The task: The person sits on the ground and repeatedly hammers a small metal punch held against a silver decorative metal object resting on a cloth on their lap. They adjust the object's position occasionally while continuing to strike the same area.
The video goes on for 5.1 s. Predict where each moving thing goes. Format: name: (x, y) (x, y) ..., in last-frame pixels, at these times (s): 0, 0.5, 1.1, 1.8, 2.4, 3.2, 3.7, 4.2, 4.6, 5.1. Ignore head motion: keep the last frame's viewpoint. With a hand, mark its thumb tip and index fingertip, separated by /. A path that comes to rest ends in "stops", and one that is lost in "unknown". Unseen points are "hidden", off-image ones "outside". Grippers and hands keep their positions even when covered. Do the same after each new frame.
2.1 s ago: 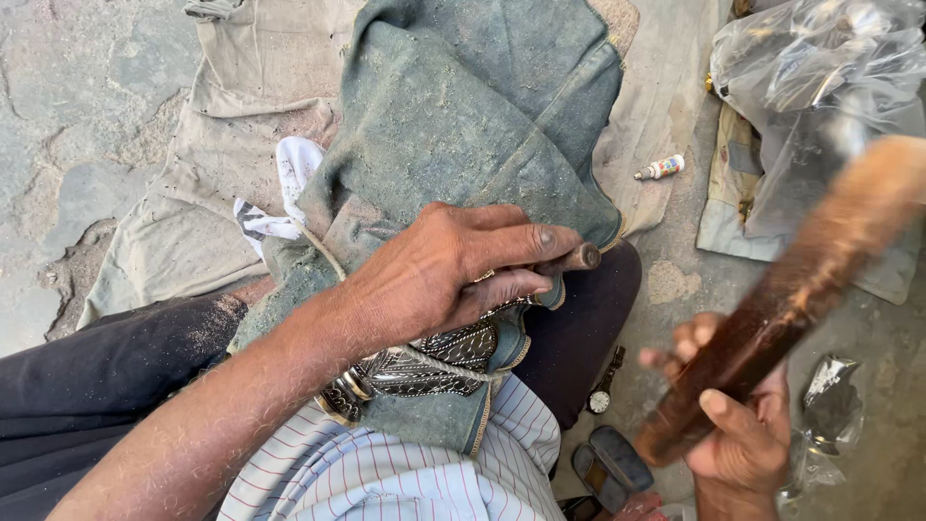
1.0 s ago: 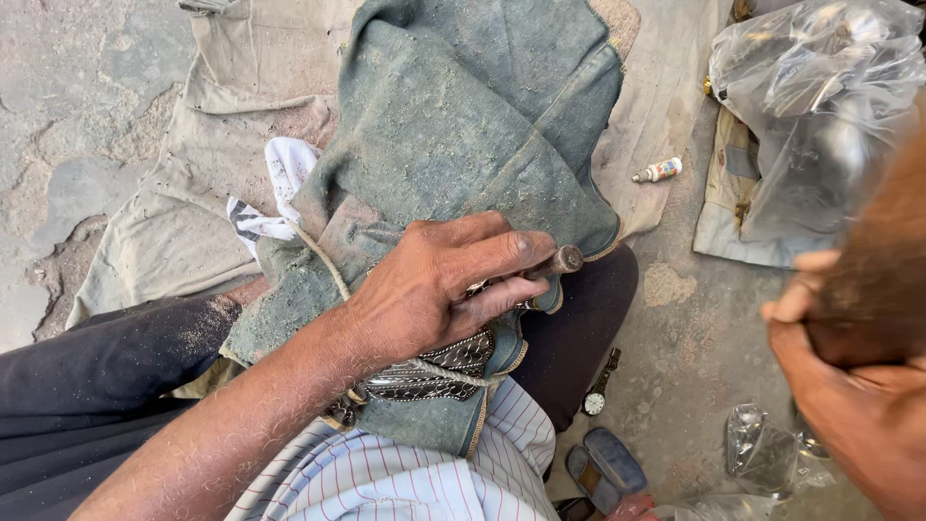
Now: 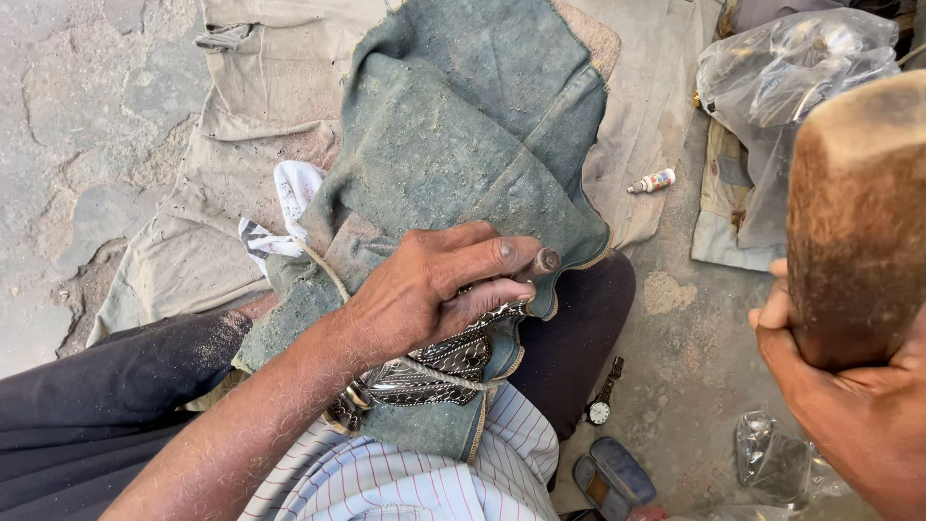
wooden mallet stick: (861, 224) (797, 232) (608, 264) (878, 238) (703, 318) (882, 372) (736, 337) (741, 340) (772, 341) (696, 339)
small metal punch: (534, 266) (540, 266) (533, 279) (545, 282) (530, 280) (540, 295) (562, 302) (562, 310) stops
left hand: (525, 300)/(541, 254) (531, 303)/(546, 255) (536, 312)/(554, 274) (525, 311)/(553, 266) (517, 311)/(546, 262) (522, 324)/(549, 277) (544, 326)/(576, 284) (544, 331)/(570, 293) (538, 333)/(572, 293) (535, 331)/(567, 290)
right hand: (774, 316)/(770, 280) (757, 321)/(767, 270) (709, 330)/(717, 273) (697, 321)/(722, 260) (784, 379)/(806, 320) (784, 356)/(802, 347) (755, 381)/(778, 353) (742, 365)/(764, 344) (736, 364)/(757, 354) (748, 360)/(789, 333)

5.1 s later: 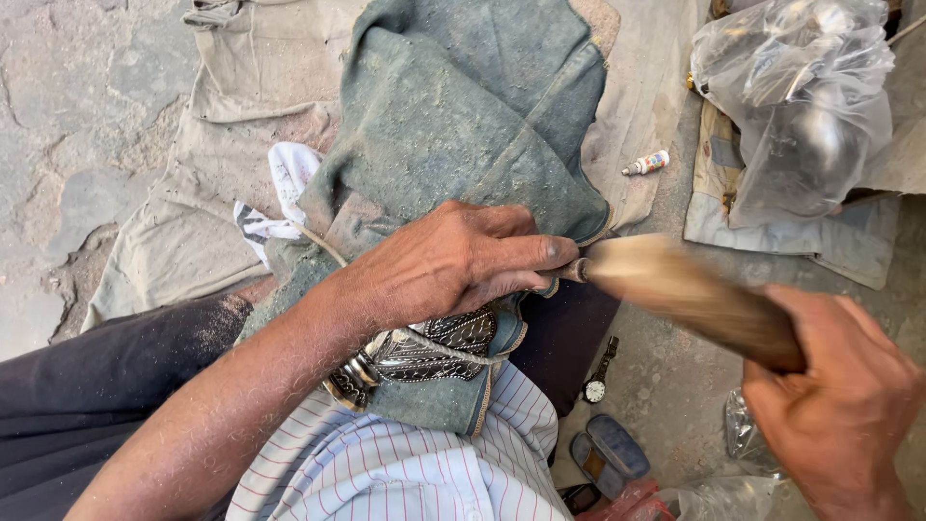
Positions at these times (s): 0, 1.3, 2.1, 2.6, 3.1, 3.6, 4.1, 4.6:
wooden mallet stick: (694, 301) (723, 298) (764, 396) (640, 341) (851, 360) (699, 316) (587, 337) (577, 343)
small metal punch: (563, 269) (562, 277) (464, 201) (564, 273) (552, 254) (375, 219) (436, 328) (424, 305)
left hand: (542, 293)/(575, 250) (542, 297)/(579, 259) (482, 247)/(466, 221) (546, 297)/(570, 258) (535, 283)/(554, 235) (422, 264)/(404, 215) (444, 351)/(437, 319) (435, 339)/(427, 309)
right hand: (745, 319)/(785, 290) (768, 337)/(780, 311) (651, 382)/(684, 380) (597, 364)/(613, 340) (747, 360)/(829, 304) (617, 350)/(645, 316) (562, 340)/(563, 333) (560, 339)/(557, 337)

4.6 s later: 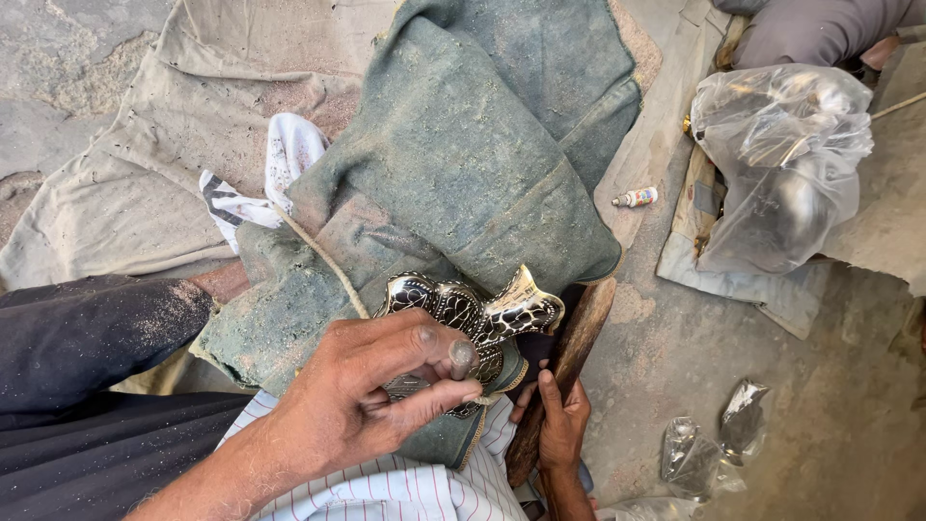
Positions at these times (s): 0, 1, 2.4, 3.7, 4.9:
wooden mallet stick: (561, 376) (564, 375) (645, 206) (713, 219) (695, 251)
small metal punch: (460, 357) (459, 343) (526, 241) (541, 263) (545, 275)
left hand: (469, 398)/(465, 364) (480, 383)/(478, 343) (531, 286)/(523, 235) (532, 307)/(529, 266) (526, 314)/(547, 261)
right hand: (547, 371)/(541, 366) (548, 371)/(543, 367) (698, 273)/(681, 229) (694, 328)/(698, 324) (690, 330)/(706, 312)

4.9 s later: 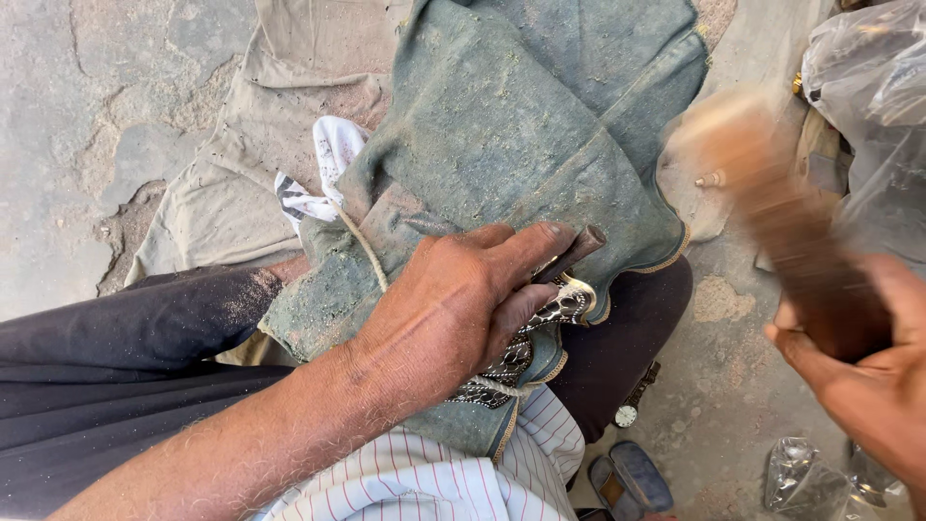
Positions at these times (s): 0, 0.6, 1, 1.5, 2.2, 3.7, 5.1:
wooden mallet stick: (789, 232) (879, 310) (732, 304) (879, 282) (889, 277) (829, 322) (846, 386)
small metal punch: (567, 256) (587, 278) (592, 278) (587, 276) (589, 279) (596, 303) (606, 308)
left hand: (546, 299)/(569, 240) (568, 314)/(600, 260) (565, 312)/(599, 261) (564, 309)/(600, 251) (560, 309)/(596, 253) (553, 337)/(591, 295) (574, 337)/(624, 290)
right hand: (778, 327)/(801, 305) (770, 355)/(811, 324) (788, 391)/(790, 339) (778, 355)/(799, 328) (772, 352)/(795, 307) (781, 404)/(814, 370) (737, 401)/(767, 381)

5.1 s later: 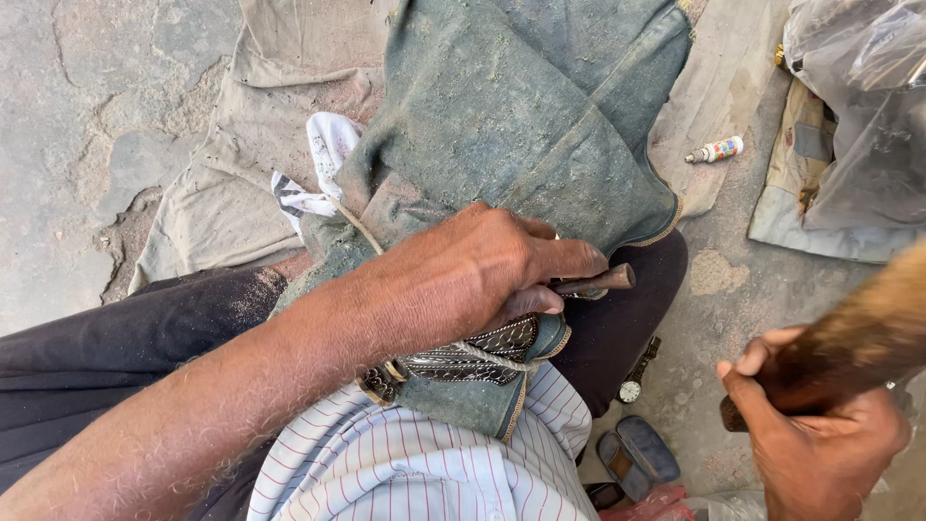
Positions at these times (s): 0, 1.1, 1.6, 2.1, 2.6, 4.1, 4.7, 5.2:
wooden mallet stick: (839, 344) (815, 377) (816, 338) (812, 355) (767, 334) (716, 340) (654, 375) (590, 380)
small metal punch: (593, 282) (592, 293) (592, 291) (589, 293) (592, 298) (590, 297) (439, 247) (435, 400)
left hand: (564, 312)/(609, 263) (560, 328)/(631, 273) (572, 321)/(634, 276) (563, 320)/(625, 275) (562, 324)/(622, 277) (564, 322)/(623, 265) (452, 306)/(442, 266) (458, 404)/(441, 388)
right hand: (735, 369)/(762, 346) (725, 371)/(748, 358) (712, 382)/(734, 364) (692, 411)/(716, 382) (686, 409)/(708, 388) (675, 409)/(691, 385) (614, 386)/(625, 368) (561, 365)/(574, 355)

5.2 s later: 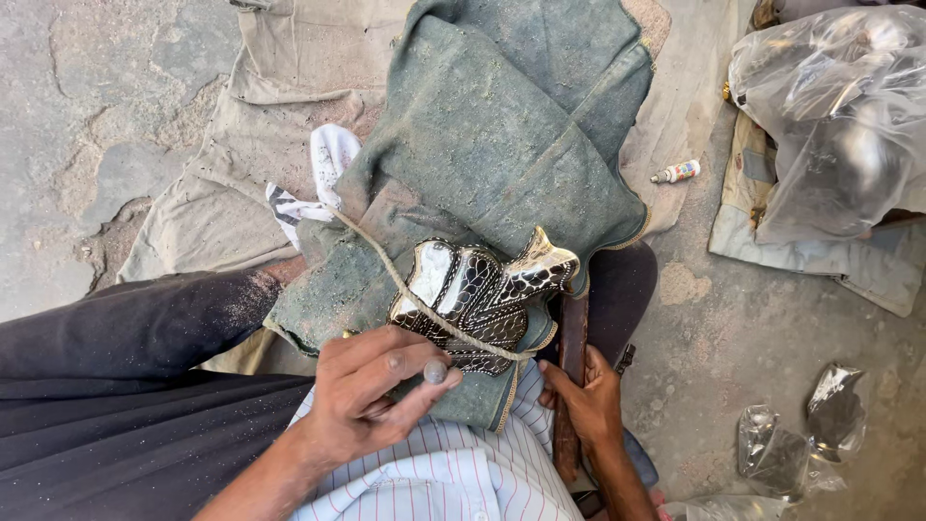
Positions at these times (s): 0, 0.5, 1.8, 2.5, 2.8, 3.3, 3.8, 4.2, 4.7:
wooden mallet stick: (572, 379) (574, 360) (715, 345) (773, 338) (810, 339) (819, 326) (825, 364) (811, 365) (733, 340)
small metal punch: (433, 375) (364, 278) (530, 246) (548, 269) (565, 290) (567, 292) (564, 303) (568, 305) (571, 312)
patterned silver metal vase: (466, 307) (478, 297) (510, 272) stops
left hand: (454, 379)/(438, 361) (410, 283)/(394, 283) (530, 293)/(535, 244) (529, 298)/(557, 253) (519, 311)/(565, 263) (536, 319)/(565, 277) (533, 323)/(571, 284) (536, 324)/(586, 286) (530, 327)/(585, 294)
right hand: (544, 366)/(555, 357) (548, 359)/(557, 357) (649, 412)/(687, 356) (662, 408)/(688, 373) (718, 371)/(753, 351) (748, 366)/(779, 339) (707, 376)/(723, 367) (700, 379)/(719, 364) (705, 367)/(733, 345)

